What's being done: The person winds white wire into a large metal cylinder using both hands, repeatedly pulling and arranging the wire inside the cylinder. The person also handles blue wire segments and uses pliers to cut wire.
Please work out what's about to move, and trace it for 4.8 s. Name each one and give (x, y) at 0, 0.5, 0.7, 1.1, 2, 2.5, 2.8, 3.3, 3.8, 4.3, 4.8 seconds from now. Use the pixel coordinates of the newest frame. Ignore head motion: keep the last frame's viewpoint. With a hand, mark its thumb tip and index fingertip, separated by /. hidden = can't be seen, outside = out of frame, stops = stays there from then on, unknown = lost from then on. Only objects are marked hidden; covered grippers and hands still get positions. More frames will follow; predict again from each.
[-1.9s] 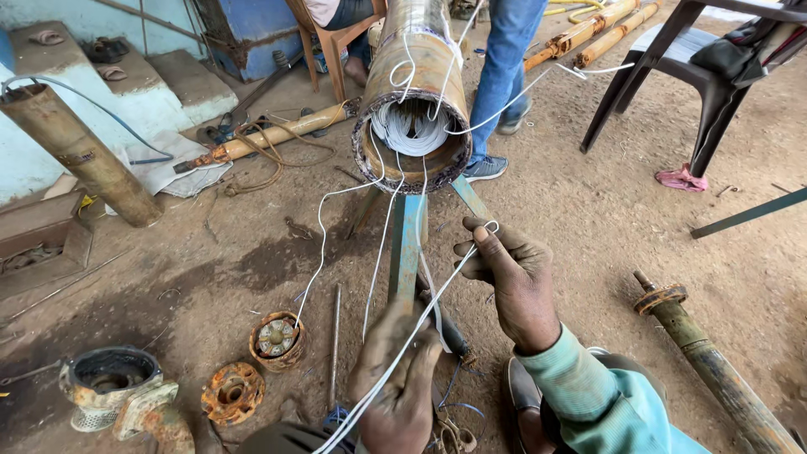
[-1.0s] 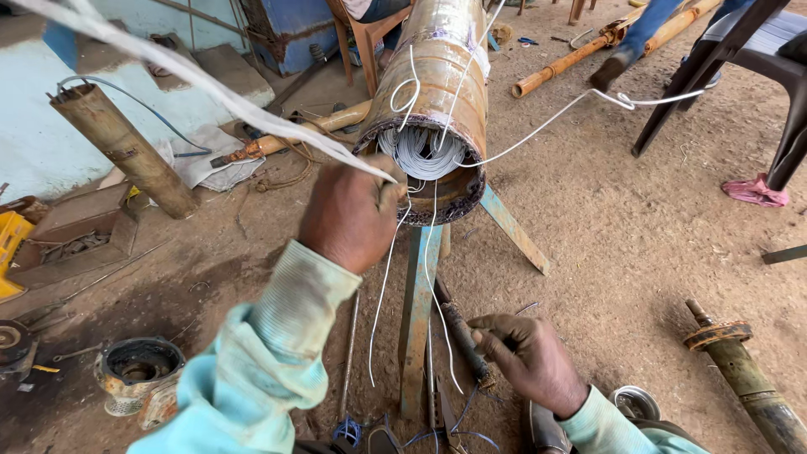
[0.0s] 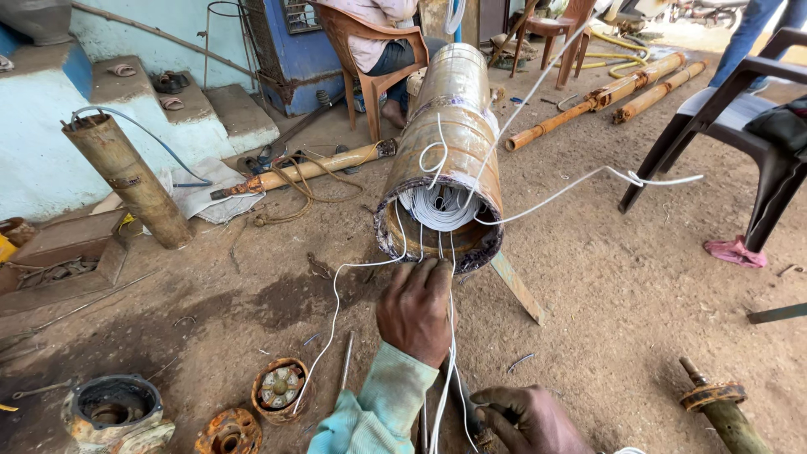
white wire leads: (450, 359) (441, 348) (431, 356) (409, 374) (410, 339) (431, 337) stops
left hand: (444, 276)/(444, 261) (449, 300)/(448, 274) (450, 296)/(442, 274) (439, 306)/(431, 289) (414, 308)/(435, 284) outside/(378, 447) outside outside outside outside outside
right hand: (484, 415)/(473, 399) (456, 248)/(439, 209) (449, 213)/(443, 197) (449, 203)/(446, 188) (446, 202)/(446, 194) unknown

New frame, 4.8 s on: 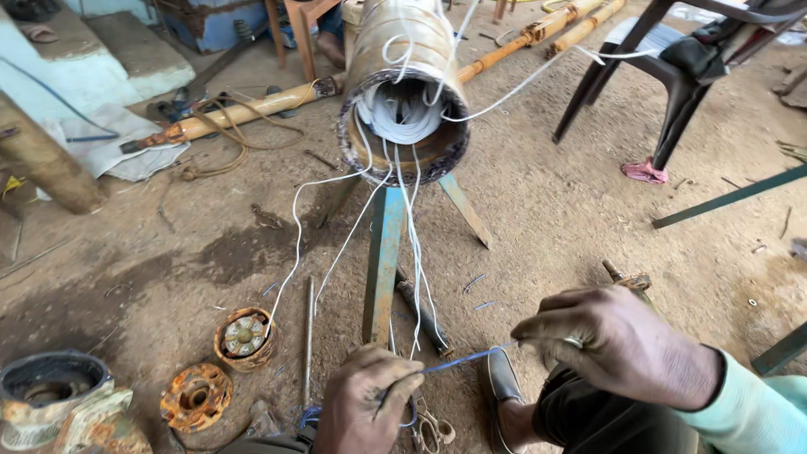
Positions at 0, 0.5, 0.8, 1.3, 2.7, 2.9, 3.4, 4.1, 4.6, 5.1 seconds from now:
white wire leads: (414, 246) (414, 246) (414, 246) (414, 246) (414, 246) (414, 246) (414, 246) (414, 246) (392, 253) (394, 255)
blue plastic string: (460, 361) (491, 321) (483, 309) (507, 280) (474, 388) (471, 377) (438, 390) (416, 283) hidden hidden
left hand: (421, 378)/(424, 370) (473, 334)/(477, 330) (469, 332)/(474, 331) (430, 358)/(439, 354) (453, 364)/(449, 360) (447, 375)/(448, 368) (427, 369)/(434, 359) (391, 298)/(389, 288) (398, 146)/(396, 140) (388, 135)/(389, 138)
right hand: (528, 352)/(513, 341) (507, 324)/(505, 318) (514, 290)/(497, 294) (582, 198)/(567, 205) (507, 380)/(478, 345) (500, 382)/(478, 358) (477, 382)/(448, 341) (445, 275)/(440, 279) (414, 267)/(416, 260) (428, 244)/(415, 250)

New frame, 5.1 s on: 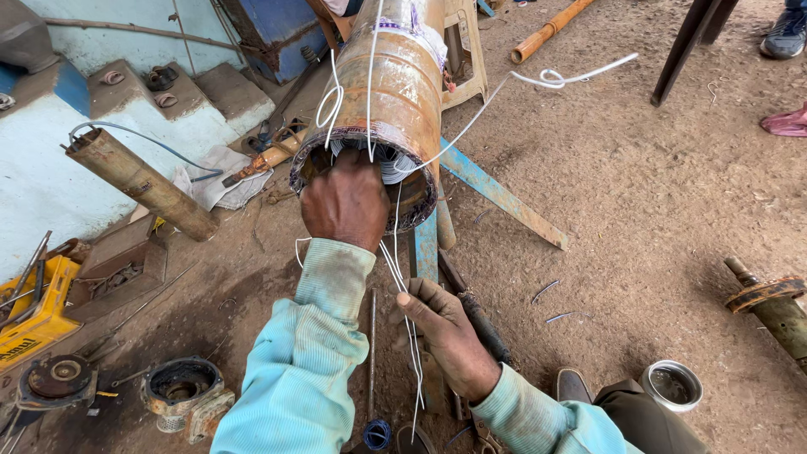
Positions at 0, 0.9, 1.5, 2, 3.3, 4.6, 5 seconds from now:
white wire leads: (401, 288) (398, 302) (404, 296) (409, 283) (424, 278) (381, 295) (401, 294)
blue plastic string: hidden hidden hidden hidden (349, 273) (322, 217) (318, 213)
left hand: (359, 177)/(362, 179) (360, 180)/(362, 179) (361, 182)/(363, 182) (361, 171)/(363, 184) (333, 309)/(341, 302) (309, 232)/(308, 225) (319, 229)/(319, 222)
right hand: (404, 295)/(396, 299) (392, 320)/(410, 290) (410, 296)/(401, 295) (423, 299)/(399, 308) (436, 315)/(417, 319) (399, 244)/(418, 246) (329, 230)/(314, 185)

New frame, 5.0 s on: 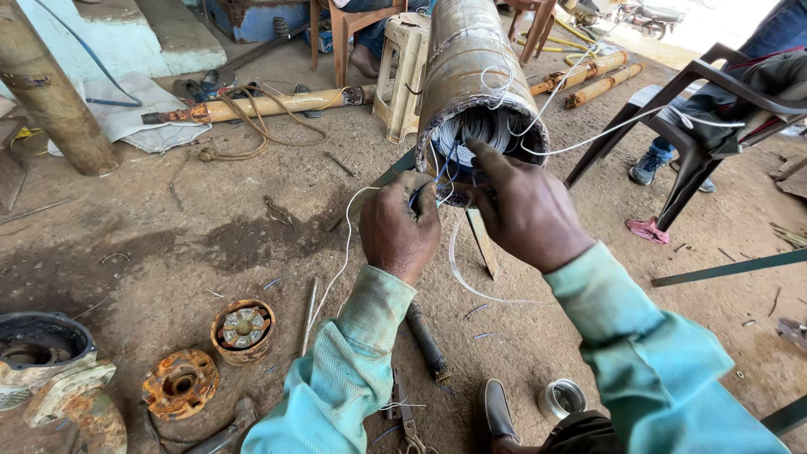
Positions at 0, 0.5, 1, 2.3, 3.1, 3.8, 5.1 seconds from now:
white wire leads: (456, 271) (456, 271) (456, 271) (456, 271) (456, 271) (469, 190) (471, 266)
blue plastic string: (448, 170) (454, 173) hidden (474, 165) (458, 175) (454, 177) (462, 172)
left hand: (431, 186)/(429, 181) (445, 188)/(445, 183) (449, 172)/(452, 164) (454, 168)/(451, 163) (440, 169)/(444, 174) (442, 174)/(442, 177) (453, 177)/(453, 189)
right hand: (471, 186)/(470, 142) (461, 183)/(472, 158) (473, 191)/(488, 145) (486, 210)/(478, 177) (474, 226)/(472, 212) (486, 210)/(472, 198) (481, 180)/(470, 162)

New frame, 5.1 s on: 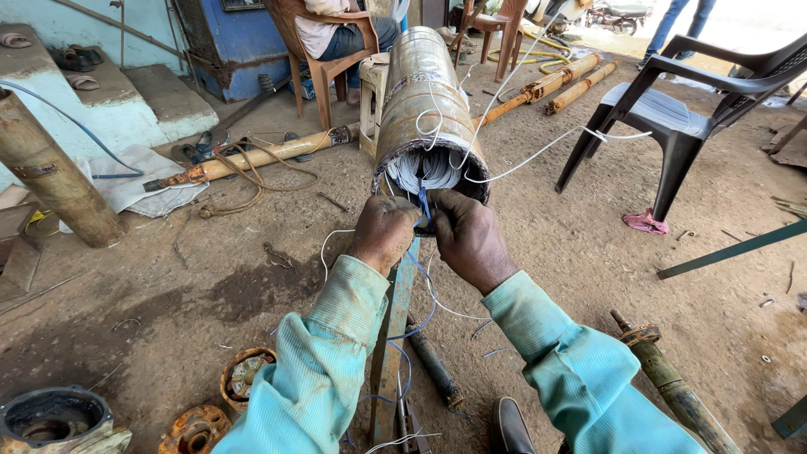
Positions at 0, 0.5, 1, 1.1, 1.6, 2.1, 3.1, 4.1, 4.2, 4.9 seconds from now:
right hand: (439, 215)/(427, 199) (434, 212)/(429, 199) (432, 213)/(428, 211) (431, 214)/(423, 207) (430, 218)/(422, 207) (432, 218)/(427, 215) (428, 215)/(419, 222) (421, 210)/(415, 221) (423, 208)/(419, 221) (428, 214)/(426, 221)

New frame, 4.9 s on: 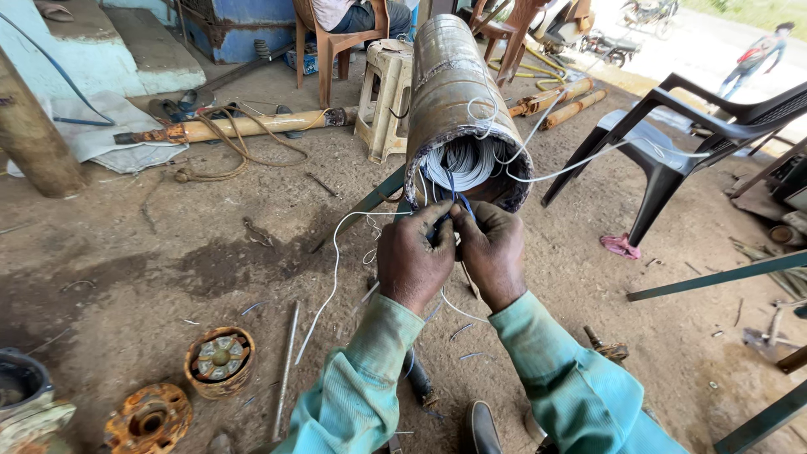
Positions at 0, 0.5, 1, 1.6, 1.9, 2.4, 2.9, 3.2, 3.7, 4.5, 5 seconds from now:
blue plastic string: (459, 199) (451, 194) (458, 193) (481, 191) (479, 188) (459, 200) (460, 200) (446, 188) (472, 196) (466, 211) (470, 212)
left hand: (450, 220)/(449, 202) (438, 219)/(445, 209) (440, 211)/(448, 204) (447, 216)/(456, 202) (445, 224)/(446, 210) (424, 214)/(420, 207) (420, 209)/(416, 204) (403, 216)/(401, 206) (455, 201)/(458, 182) (463, 166)/(453, 148) (462, 160)/(451, 141)
right hand: (457, 207)/(452, 214) (458, 208)/(450, 214) (457, 200)/(450, 204) (464, 191)/(455, 183) (460, 189)/(453, 183) (456, 202)/(448, 190) (453, 205)/(455, 192) (467, 212)/(463, 205) (471, 213)/(465, 205) (464, 231)/(455, 223) (466, 231)/(457, 221)

